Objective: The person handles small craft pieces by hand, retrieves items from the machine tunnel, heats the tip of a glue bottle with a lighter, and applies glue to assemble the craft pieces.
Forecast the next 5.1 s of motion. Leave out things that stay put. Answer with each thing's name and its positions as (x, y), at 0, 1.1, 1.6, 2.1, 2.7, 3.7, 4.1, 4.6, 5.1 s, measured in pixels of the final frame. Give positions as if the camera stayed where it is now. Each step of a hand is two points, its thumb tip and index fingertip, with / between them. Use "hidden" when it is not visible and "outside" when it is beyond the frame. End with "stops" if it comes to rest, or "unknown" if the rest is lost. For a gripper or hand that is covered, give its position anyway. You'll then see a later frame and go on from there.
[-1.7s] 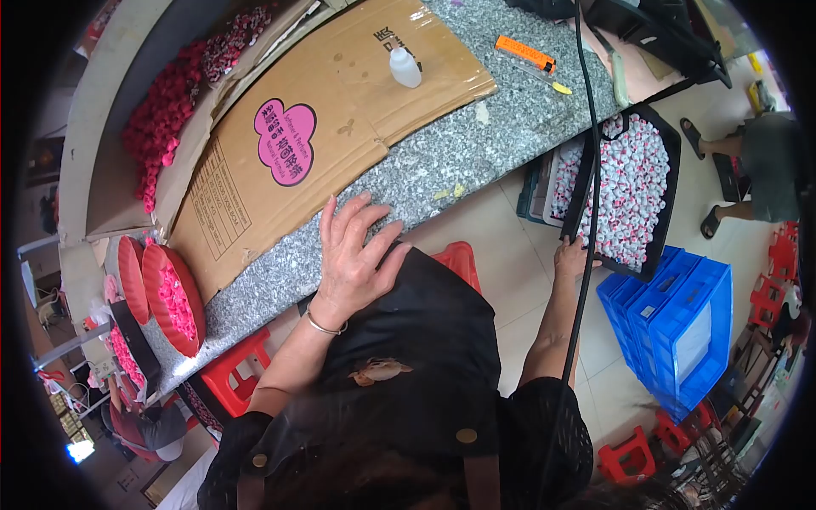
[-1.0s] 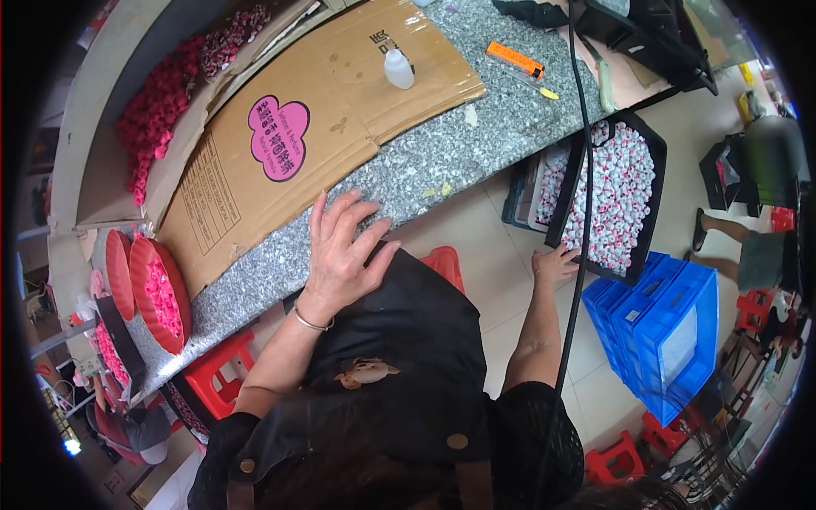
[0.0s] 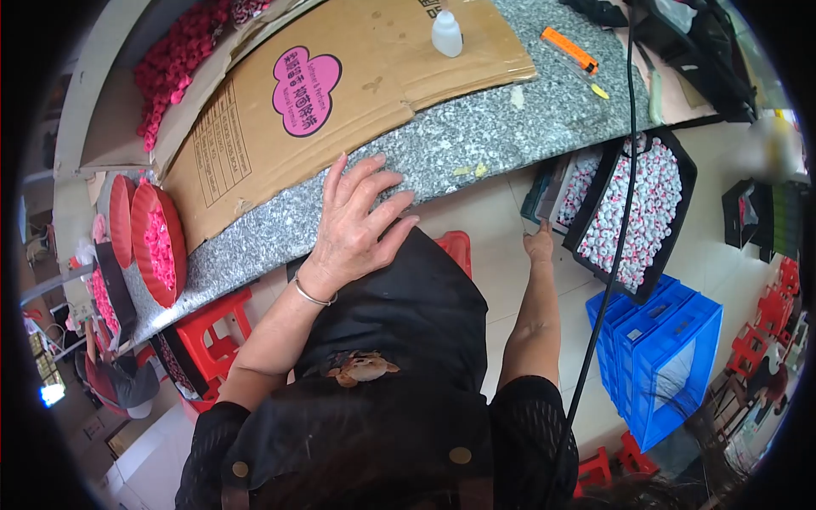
left hand: (407, 218)/(408, 200) (411, 233)/(415, 190) (416, 220)/(419, 186) (412, 217)/(420, 183) (410, 224)/(412, 185) (424, 222)/(420, 183) (416, 236)/(409, 195) (404, 257)/(390, 224) (384, 215)/(376, 194)
right hand: (523, 233)/(543, 218) (533, 244)/(539, 242) (533, 261)/(534, 261) (550, 211)/(559, 212) (549, 216)/(559, 214) (548, 212)/(559, 211) (522, 221)/(522, 221) (422, 292)/(426, 274) (446, 244)/(449, 228)

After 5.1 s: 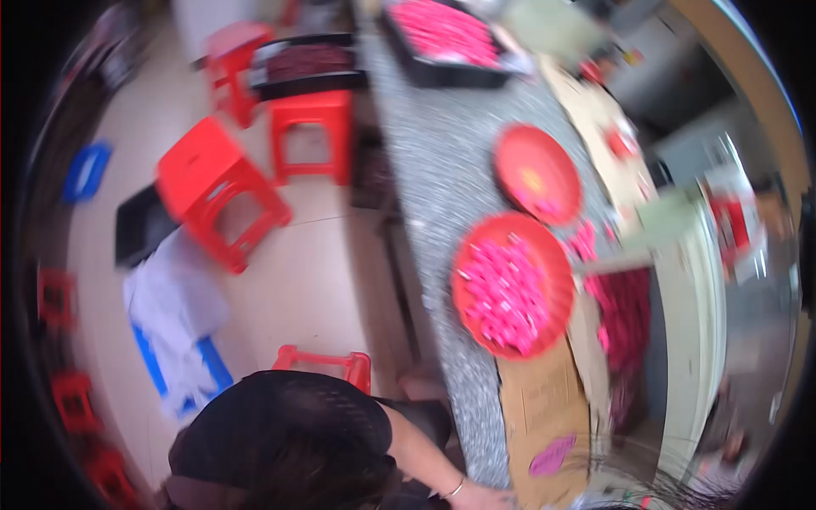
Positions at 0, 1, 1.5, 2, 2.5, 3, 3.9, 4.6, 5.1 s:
left hand: outside/(495, 506) outside outside unknown
right hand: (422, 491)/(432, 492) outside outside outside (554, 506)/outside (550, 506)/(550, 508) (552, 508)/(556, 509) stops

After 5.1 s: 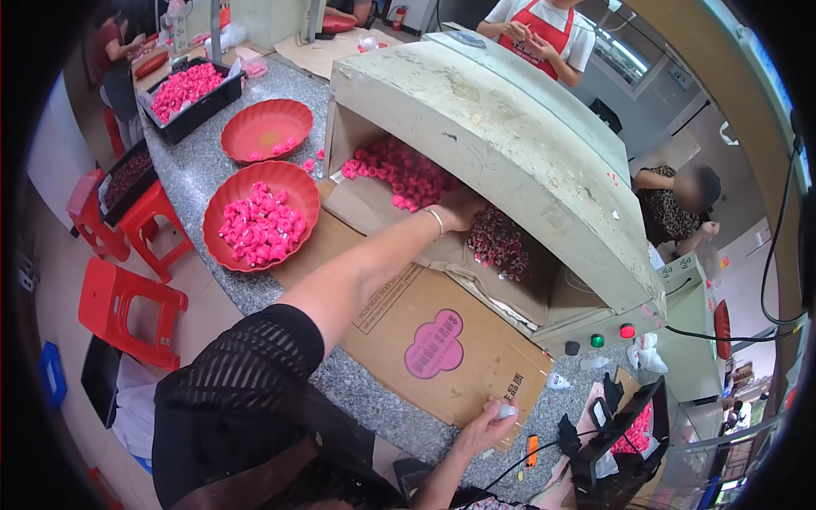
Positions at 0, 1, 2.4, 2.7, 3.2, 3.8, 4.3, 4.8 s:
translucent white glue bottle with needle tip: (505, 412) (415, 396) (424, 431) (423, 432) (440, 419) (388, 420) (414, 438) (402, 429)
small pink craft piece: hidden (390, 376) (380, 367) (380, 371) (395, 388) (381, 381) (370, 375) (369, 375)
left hand: (474, 213)/(483, 204) (383, 375)/(395, 365) (372, 368)/(384, 367) (373, 368)/(383, 368) (393, 389)/(401, 388) (407, 391)/(416, 389) (363, 376)/(372, 379) (363, 377)/(370, 379)
right hand: (496, 404)/(509, 398) (423, 398)/(439, 368) (416, 431)/(436, 424) (417, 433)/(435, 423) (440, 423)/(453, 412) (380, 425)/(406, 413) (410, 442)/(430, 431) (395, 429)/(415, 421)

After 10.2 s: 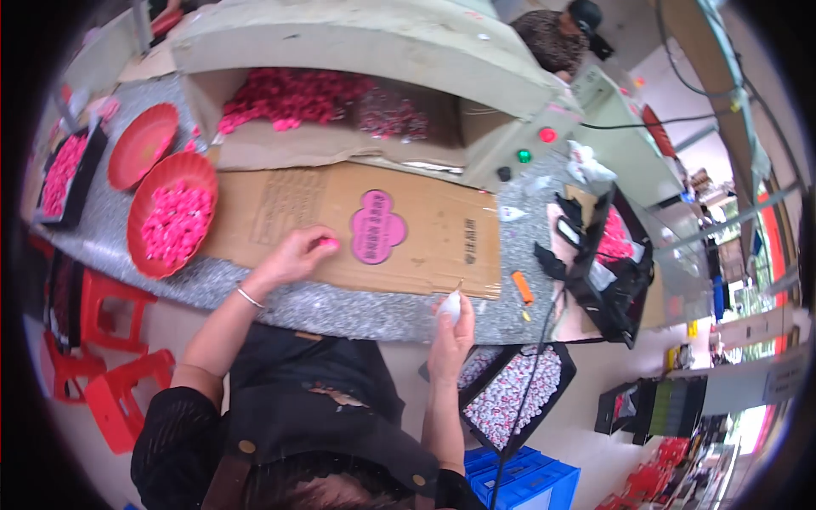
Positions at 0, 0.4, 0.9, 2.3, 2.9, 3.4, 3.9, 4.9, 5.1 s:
translucent white glue bottle with needle tip: (450, 309) (499, 322) (491, 351) (496, 365) (496, 369) (496, 368) (502, 367) (403, 306) (392, 289)
orange lighter: (523, 287) (523, 287) (523, 287) (471, 343) (476, 347) (474, 345) (476, 340) (520, 250) (520, 250)
left hand: (336, 251)/(336, 244) (414, 240)/(419, 225) (512, 215)/(514, 211) (489, 356)/(462, 358) (487, 361)/(475, 365) (486, 360)/(476, 362) (494, 358)/(479, 357) (329, 245)/(332, 229) (331, 244)/(335, 233)
right hand: (443, 313)/(456, 296) (493, 323)/(503, 309) (482, 350)/(494, 338) (490, 365)/(502, 354) (493, 370)/(505, 359) (492, 370)/(504, 357) (498, 368)/(511, 355) (400, 310)/(402, 289) (387, 296)/(395, 276)

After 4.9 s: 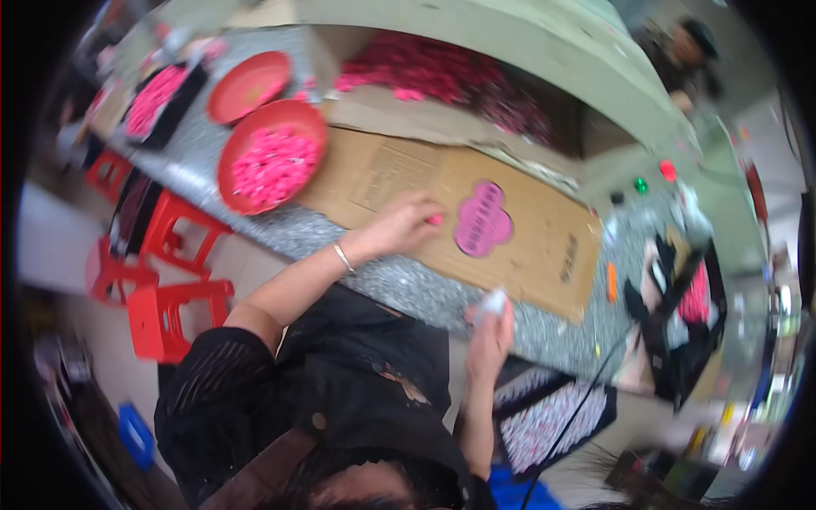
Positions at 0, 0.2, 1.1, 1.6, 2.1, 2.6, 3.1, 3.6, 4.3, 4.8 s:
translucent white glue bottle with needle tip: (491, 307) (486, 288) (474, 314) (488, 337) (516, 342) (482, 323) (474, 324) (473, 324) (473, 325) hidden
small pink craft piece: (435, 219) (433, 219) (444, 270) (445, 271) (441, 276) (426, 276) (426, 281) stops
left hand: (433, 226)/(441, 210) (436, 226)/(443, 215) (444, 288)/(457, 273) (446, 286)/(455, 277) (435, 280)/(446, 272) (415, 279)/(424, 281) (415, 290)/(425, 284) stops
right hand: (487, 311)/(495, 290) (480, 293)/(493, 275) (469, 320)/(476, 296) (480, 345)/(497, 319) (499, 343)/(524, 333) (468, 327)/(492, 312) (459, 329)/(483, 312) stops

